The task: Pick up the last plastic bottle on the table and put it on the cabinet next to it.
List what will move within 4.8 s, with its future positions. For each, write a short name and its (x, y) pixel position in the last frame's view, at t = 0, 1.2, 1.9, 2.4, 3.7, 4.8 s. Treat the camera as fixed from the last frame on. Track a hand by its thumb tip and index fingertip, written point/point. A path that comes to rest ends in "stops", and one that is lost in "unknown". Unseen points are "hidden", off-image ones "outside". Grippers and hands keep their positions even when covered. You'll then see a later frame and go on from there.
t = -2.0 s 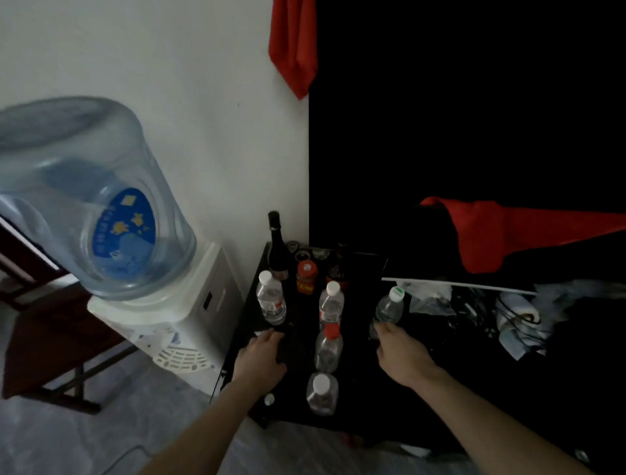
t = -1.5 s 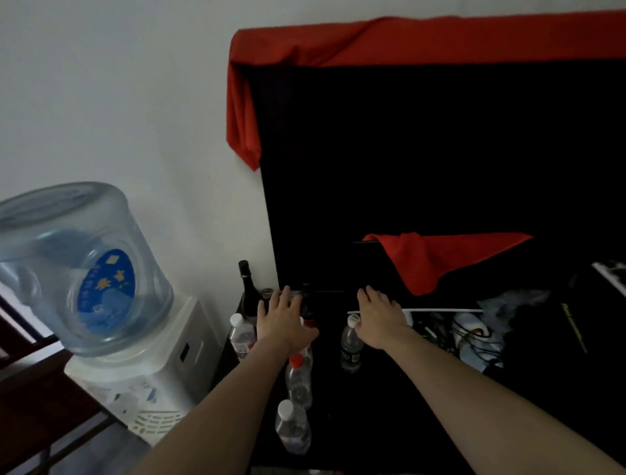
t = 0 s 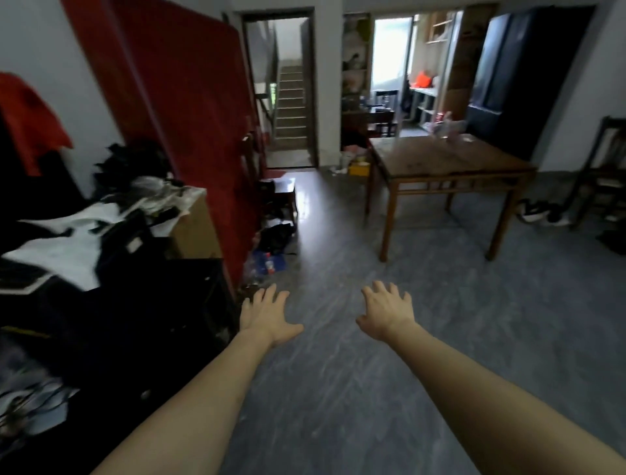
left hand: (303, 325)/(286, 289) (436, 219)/(427, 203) (460, 184)/(453, 175) (492, 176)/(484, 170) (581, 139)/(578, 135) (531, 128)/(521, 126)
right hand: (355, 316)/(362, 292) (461, 222)/(470, 207) (486, 180)/(495, 174) (520, 173)/(531, 170) (609, 133)/(620, 129) (556, 119)/(554, 115)

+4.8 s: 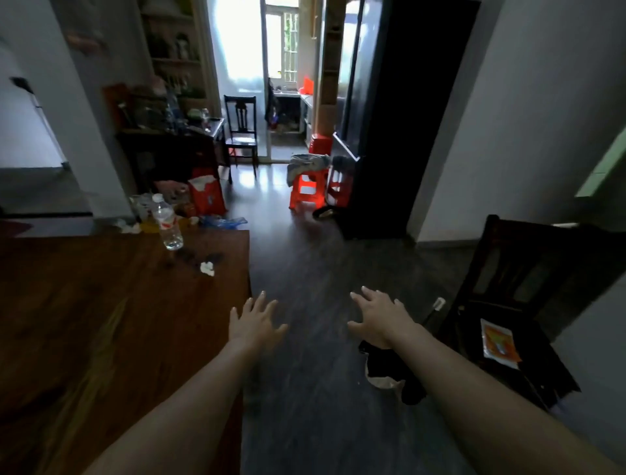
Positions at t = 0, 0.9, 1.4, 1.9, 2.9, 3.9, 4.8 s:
clear plastic bottle with white cap and red label: (167, 223) (167, 223) (167, 223) (167, 223) (145, 193) (115, 232) (361, 399)
left hand: (288, 322)/(274, 297) (226, 257)/(204, 251) (181, 238)/(159, 237) (169, 235)/(146, 240) (161, 177)/(133, 173) (133, 196)/(105, 192) (339, 328)/(371, 397)
right hand: (347, 320)/(352, 289) (266, 238)/(258, 223) (216, 220)/(206, 210) (188, 219)/(180, 211) (167, 204)/(163, 211) (142, 247)/(144, 260) (329, 389)/(344, 399)

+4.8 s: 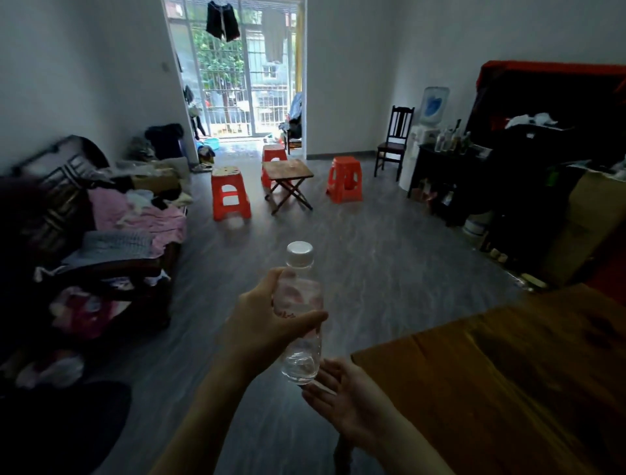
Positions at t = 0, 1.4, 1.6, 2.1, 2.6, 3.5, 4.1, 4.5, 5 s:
clear plastic bottle with white cap and red label: (299, 313) (282, 168) (300, 161) (347, 134) (358, 125) (381, 112) (401, 106) stops
left hand: (326, 319)/(301, 274) (289, 157)/(282, 148) (306, 151)/(302, 142) (353, 126)/(350, 119) (364, 118)/(361, 113) (386, 105)/(384, 103) (407, 99)/(404, 97) stops
right hand: (319, 365)/(305, 368) (285, 193)/(280, 198) (301, 184)/(297, 189) (348, 156)/(344, 158) (359, 144)/(356, 145) (381, 128)/(379, 128) (401, 120)/(399, 120) (400, 116)/(398, 116) (399, 114)/(397, 115)

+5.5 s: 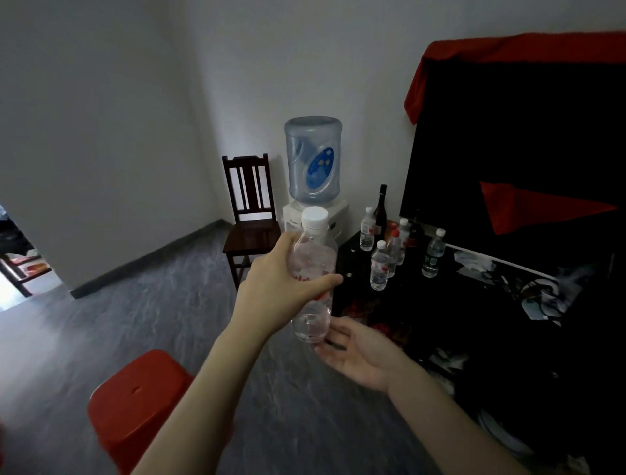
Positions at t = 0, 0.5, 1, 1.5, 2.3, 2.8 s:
clear plastic bottle with white cap and red label: (313, 276) (296, 233) (303, 190) (346, 184) (354, 208) (346, 243)
left hand: (343, 278)/(311, 239) (313, 224)/(294, 206) (311, 181)/(304, 169) (351, 176)/(348, 167) (353, 201)/(358, 193) (345, 235)/(348, 229)
right hand: (324, 324)/(313, 322) (304, 265)/(297, 268) (305, 218)/(300, 220) (347, 205)/(344, 206) (356, 223)/(354, 224) (350, 257)/(350, 256)

